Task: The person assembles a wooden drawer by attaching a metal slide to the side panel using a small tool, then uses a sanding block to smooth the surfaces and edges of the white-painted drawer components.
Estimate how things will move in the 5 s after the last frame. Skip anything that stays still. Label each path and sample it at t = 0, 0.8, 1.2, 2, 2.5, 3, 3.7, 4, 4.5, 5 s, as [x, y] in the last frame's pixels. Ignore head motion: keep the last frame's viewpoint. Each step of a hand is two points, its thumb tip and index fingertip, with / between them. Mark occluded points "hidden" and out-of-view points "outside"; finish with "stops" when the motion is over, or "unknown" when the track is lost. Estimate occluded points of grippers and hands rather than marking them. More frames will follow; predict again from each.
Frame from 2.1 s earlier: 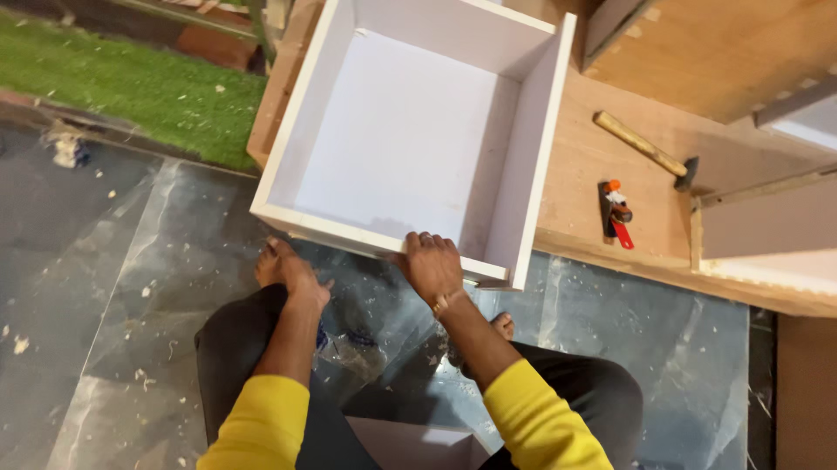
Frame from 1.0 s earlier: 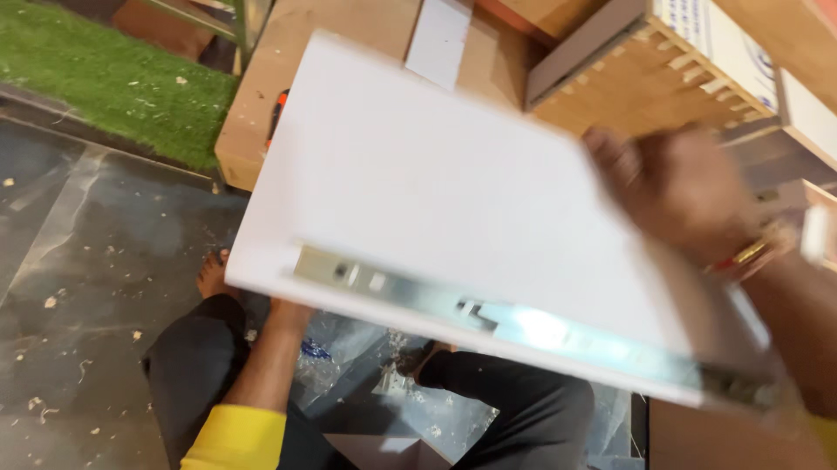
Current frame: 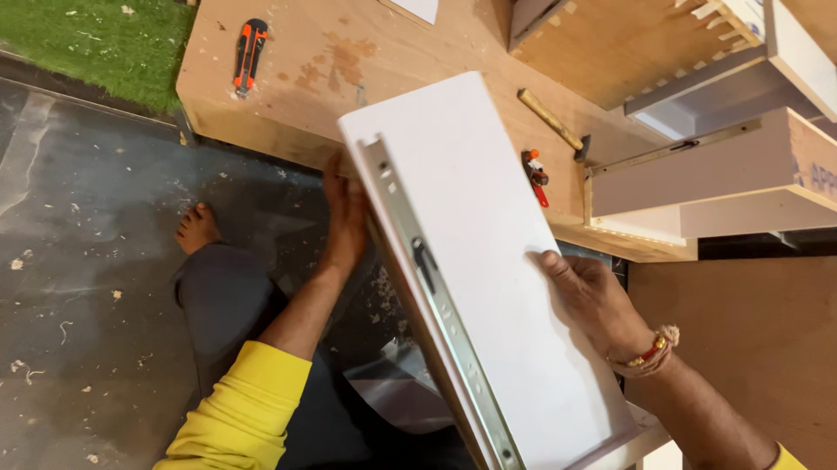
white drawer with metal slide: [484, 281] [492, 269] [495, 273] [499, 233] [495, 223] [498, 225] [503, 240] [509, 227] [517, 226] [512, 215]
left hand: [357, 180]/[343, 153] [415, 404]/[439, 342] [392, 276]/[421, 255] [430, 155]/[434, 151] [425, 129]/[439, 140] [432, 125]/[444, 144] [451, 178]/[437, 143] [457, 167]/[442, 121] [466, 159]/[458, 114] [463, 154]/[457, 114]
right hand: [548, 256]/[529, 266] [572, 265]/[552, 268] [568, 262]/[544, 261] [544, 234]/[530, 240] [527, 244]/[514, 241] [525, 250]/[513, 244] [520, 262]/[512, 258] [526, 249]/[518, 242] [533, 243]/[505, 242] [529, 185]/[551, 182]

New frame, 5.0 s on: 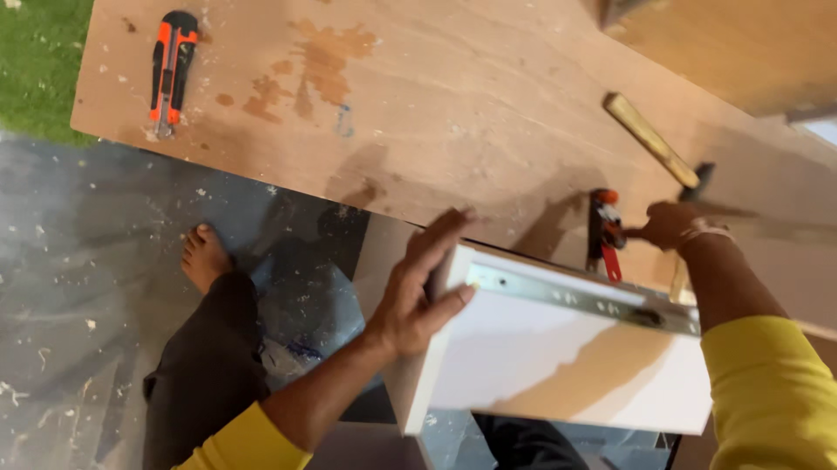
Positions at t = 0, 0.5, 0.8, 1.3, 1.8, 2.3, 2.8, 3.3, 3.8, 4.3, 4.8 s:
white drawer with metal slide: [556, 339] [525, 329] [545, 351] [553, 309] [554, 294] [566, 309] [585, 305] stops
small hand plane with orange knob and red blade: [605, 234] [605, 200] [691, 186] outside outside outside outside outside outside [513, 350] [504, 404]
left hand: [471, 289]/[472, 216] [463, 322]/[473, 264] [475, 324]/[479, 254] [459, 379]/[439, 308] [459, 367]/[444, 304] [451, 405]/[433, 340] outside [420, 408]/[430, 359] [413, 407]/[439, 380] [479, 208]/[512, 186] [476, 244]/[493, 228]
right hand: [615, 232]/[653, 227] [599, 217]/[632, 196] [685, 208]/[710, 195] outside outside outside outside [400, 434]/[452, 374] outside/[439, 406] [446, 270]/[510, 204] [446, 299]/[504, 235]

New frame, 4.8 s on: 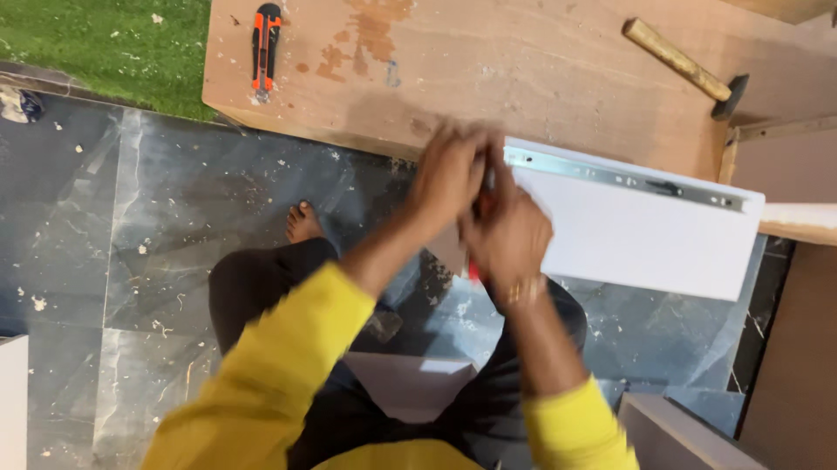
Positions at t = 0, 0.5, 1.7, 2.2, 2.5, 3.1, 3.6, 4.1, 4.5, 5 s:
small hand plane with orange knob and red blade: [484, 200] [470, 261] [480, 198] [473, 229] [459, 316] [458, 317] [465, 286] [475, 224] [482, 198] [469, 259]
left hand: [482, 151]/[494, 137] [462, 217]/[476, 196] [475, 160]/[488, 136] [470, 184]/[482, 162] [455, 280]/[471, 248] [452, 266]/[469, 239] [456, 246]/[473, 218] [473, 181]/[485, 155] [481, 151]/[495, 130] [469, 214]/[479, 193]
right hand: [462, 192]/[500, 136] [448, 258]/[485, 204] [458, 195]/[493, 136] [453, 225]/[488, 171] [443, 311]/[469, 258] [446, 318]/[464, 264] [452, 280]/[475, 228] [462, 226]/[489, 166] [470, 200]/[490, 140] [459, 255]/[476, 203]

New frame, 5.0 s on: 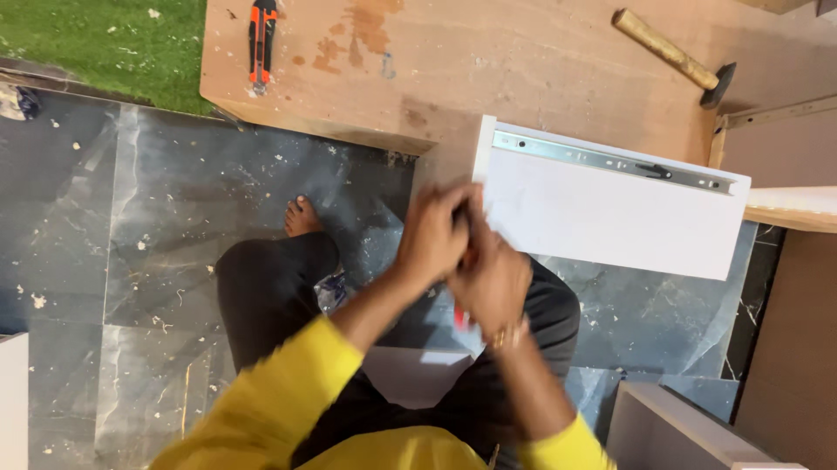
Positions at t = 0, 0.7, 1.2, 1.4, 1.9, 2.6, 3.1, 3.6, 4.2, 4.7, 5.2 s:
small hand plane with orange knob and red blade: [467, 253] [472, 206] [459, 272] [480, 164] [466, 226] [478, 183] [476, 210] [469, 258] [470, 266] [463, 314] [472, 247]
left hand: [466, 209]/[476, 188] [473, 155]/[486, 126] [455, 221]/[467, 206] [477, 118]/[489, 100] [464, 194]/[482, 154] [475, 143]/[492, 116] [475, 166]/[491, 142] [461, 216]/[477, 194] [462, 225]/[477, 202] [456, 259]/[470, 238] [467, 202]/[480, 179]
right hand: [457, 250]/[474, 198] [449, 201]/[485, 144] [448, 267]/[471, 214] [455, 167]/[490, 110] [461, 219]/[477, 170] [464, 177]/[491, 121] [466, 202]/[489, 152] [453, 253]/[476, 204] [456, 263]/[477, 211] [447, 299]/[472, 245] [455, 242]/[485, 188]

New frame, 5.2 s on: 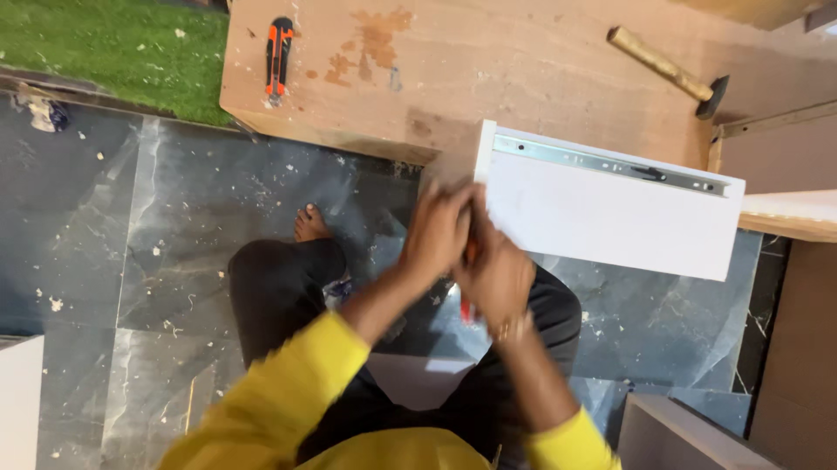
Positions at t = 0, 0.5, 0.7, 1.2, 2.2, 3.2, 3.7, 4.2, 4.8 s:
small hand plane with orange knob and red blade: [471, 249] [485, 141] [464, 250] [490, 131] [458, 303] [477, 212] [461, 319] [476, 240] [473, 245]
left hand: [466, 207]/[477, 185] [480, 108]/[494, 85] [459, 207]/[468, 186] [485, 96]/[500, 73] [450, 264]/[463, 242] [474, 173]/[482, 149] [455, 267]/[469, 247] [474, 196]/[484, 173] [468, 203]/[482, 182]
right hand: [455, 245]/[481, 194] [470, 138]/[492, 84] [454, 245]/[476, 191] [472, 135]/[500, 82] [446, 293]/[468, 241] [464, 208]/[490, 155] [450, 307]/[471, 250] [461, 236]/[489, 183] [458, 245]/[483, 193]

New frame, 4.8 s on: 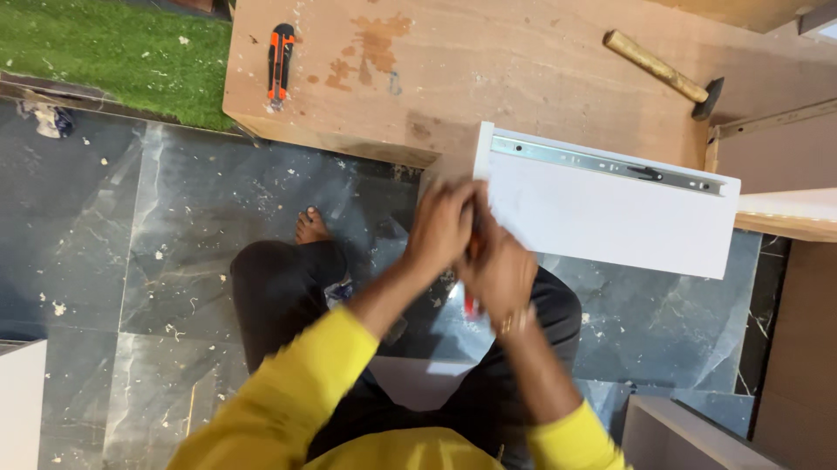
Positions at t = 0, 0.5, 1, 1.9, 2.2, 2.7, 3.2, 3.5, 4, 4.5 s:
small hand plane with orange knob and red blade: [473, 244] [482, 199] [479, 191] [478, 176] [458, 294] [467, 209] [483, 161] [466, 249] [487, 122] [468, 296]
left hand: [469, 203]/[482, 182] [476, 163]/[489, 138] [474, 148]/[488, 126] [473, 134]/[488, 110] [452, 250]/[466, 229] [465, 166]/[475, 144] [477, 121]/[494, 96] [460, 208]/[472, 184] [485, 87]/[499, 65] [459, 251]/[474, 229]
right hand: [459, 244]/[484, 192] [465, 197]/[493, 144] [467, 187]/[488, 134] [465, 170]/[488, 115] [446, 287]/[466, 233] [458, 206]/[482, 151] [465, 159]/[491, 105] [449, 251]/[477, 194] [471, 113]/[493, 57] [452, 286]/[474, 238]

